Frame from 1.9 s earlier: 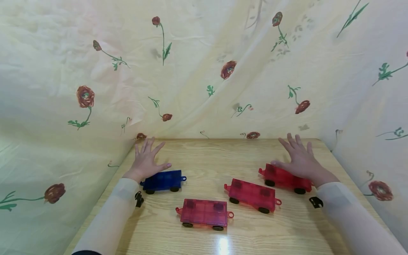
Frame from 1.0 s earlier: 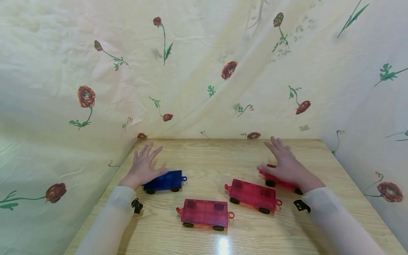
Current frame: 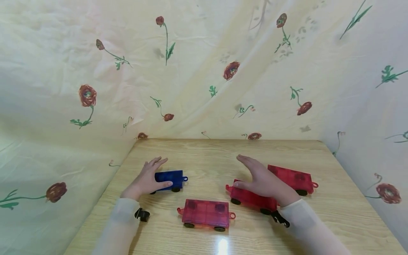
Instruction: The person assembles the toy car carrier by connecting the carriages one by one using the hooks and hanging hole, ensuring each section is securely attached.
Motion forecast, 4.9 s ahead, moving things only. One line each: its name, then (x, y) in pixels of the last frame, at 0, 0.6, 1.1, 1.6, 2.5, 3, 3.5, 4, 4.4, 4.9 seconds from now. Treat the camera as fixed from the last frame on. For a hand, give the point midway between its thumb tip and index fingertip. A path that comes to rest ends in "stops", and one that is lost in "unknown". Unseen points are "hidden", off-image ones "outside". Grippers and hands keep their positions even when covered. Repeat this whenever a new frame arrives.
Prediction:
red toy train carriage: (206, 214) (206, 214) (206, 214) (207, 213) (205, 212) (202, 206) (201, 197) (202, 190) (202, 185) (203, 184)
left hand: (176, 170) (181, 177) (182, 180) (181, 182) (180, 181) (178, 180) (175, 177) (175, 176) (176, 177) (178, 180)
right hand: (242, 171) (224, 188) (216, 201) (214, 215) (215, 216) (212, 209) (211, 200) (211, 193) (212, 189) (211, 188)

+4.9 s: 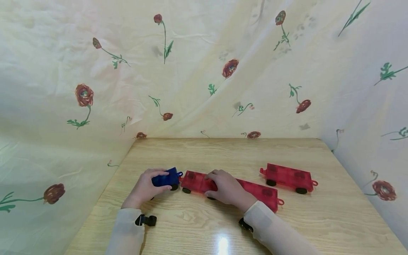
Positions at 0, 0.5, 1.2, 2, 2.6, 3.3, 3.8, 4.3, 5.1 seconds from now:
blue toy train carriage: (160, 180) (160, 180) (159, 180) (157, 182) (154, 182) stops
left hand: (177, 180) (178, 181) (176, 181) (175, 184) (171, 184) (167, 185) (168, 182) (186, 175) (211, 187)
right hand: (211, 187) (211, 188) (211, 188) (211, 188) (212, 186) (228, 180) (239, 180) (248, 184) (253, 193)

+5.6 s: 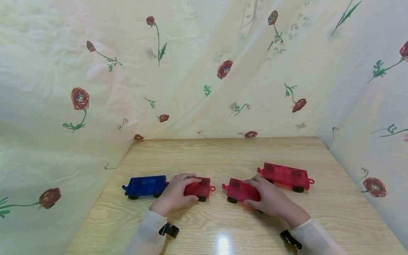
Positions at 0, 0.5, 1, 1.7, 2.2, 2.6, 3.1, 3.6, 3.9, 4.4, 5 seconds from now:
left hand: (207, 189) (206, 191) (207, 192) (209, 194) (211, 194) (212, 196) unknown
right hand: (249, 193) (250, 192) (249, 193) (249, 198) (248, 199) (247, 201) (247, 200) (246, 200) (246, 201) (246, 201) (252, 193)

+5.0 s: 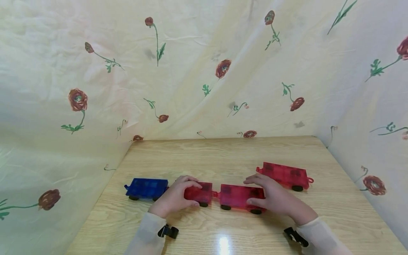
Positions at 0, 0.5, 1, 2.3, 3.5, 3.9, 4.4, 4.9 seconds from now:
blue toy train carriage: (148, 188) (144, 188) (139, 188) (137, 188) (134, 188) (130, 188) (126, 188) (126, 188)
red toy train carriage: (192, 191) (188, 191) (182, 190) (179, 190) (176, 191) (172, 191) (168, 192) (167, 192)
red toy train carriage: (242, 198) (238, 197) (231, 196) (227, 196) (224, 196) (219, 197) (213, 198) (213, 197)
red toy train carriage: (284, 175) (284, 175) (285, 175) (285, 176) (283, 178) (281, 180) (277, 183) (272, 186)
left hand: (208, 196) (204, 195) (199, 193) (220, 189) (241, 200) (237, 201) (231, 202) (231, 201)
right hand: (252, 192) (275, 179) (287, 174) (290, 175) (288, 180) (286, 182) (281, 186) (277, 189)

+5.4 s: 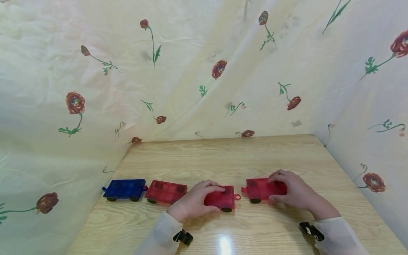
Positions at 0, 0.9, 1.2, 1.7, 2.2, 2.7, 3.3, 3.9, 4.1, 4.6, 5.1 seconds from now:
blue toy train carriage: (126, 189) (127, 189) (127, 189) (127, 189) (127, 189) (127, 189) (127, 189) (127, 189) (129, 190) (132, 190) (137, 190)
red toy train carriage: (166, 192) (168, 192) (168, 192) (168, 192) (168, 192) (168, 192) (168, 192) (169, 193) (171, 193) (175, 193) (181, 194)
red toy train carriage: (212, 196) (214, 195) (214, 195) (214, 194) (214, 194) (214, 194) (214, 194) (215, 196) (217, 195) (223, 195) (229, 194)
red toy train carriage: (270, 189) (265, 194) (263, 194) (263, 194) (264, 193) (265, 193) (266, 192) (267, 193) (269, 192) (273, 191) (280, 190)
left hand: (230, 200) (231, 198) (231, 198) (231, 198) (232, 197) (231, 198) (231, 198) (231, 199) (230, 199) (220, 197) (203, 196)
right hand: (274, 191) (269, 195) (268, 195) (268, 194) (268, 193) (269, 193) (270, 192) (271, 193) (273, 192) (277, 191) (285, 190)

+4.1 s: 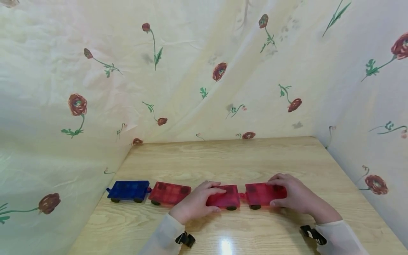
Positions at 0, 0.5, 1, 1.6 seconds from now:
blue toy train carriage: (129, 191) (133, 190) (138, 191) (142, 192)
red toy train carriage: (171, 194) (175, 194) (181, 195) (185, 196)
red toy train carriage: (217, 197) (223, 197) (229, 196) (236, 194)
red toy train carriage: (269, 194) (274, 193) (280, 192) (286, 191)
left hand: (230, 201) (220, 198) (203, 197) (187, 194)
right hand: (273, 194) (278, 193) (285, 192) (292, 192)

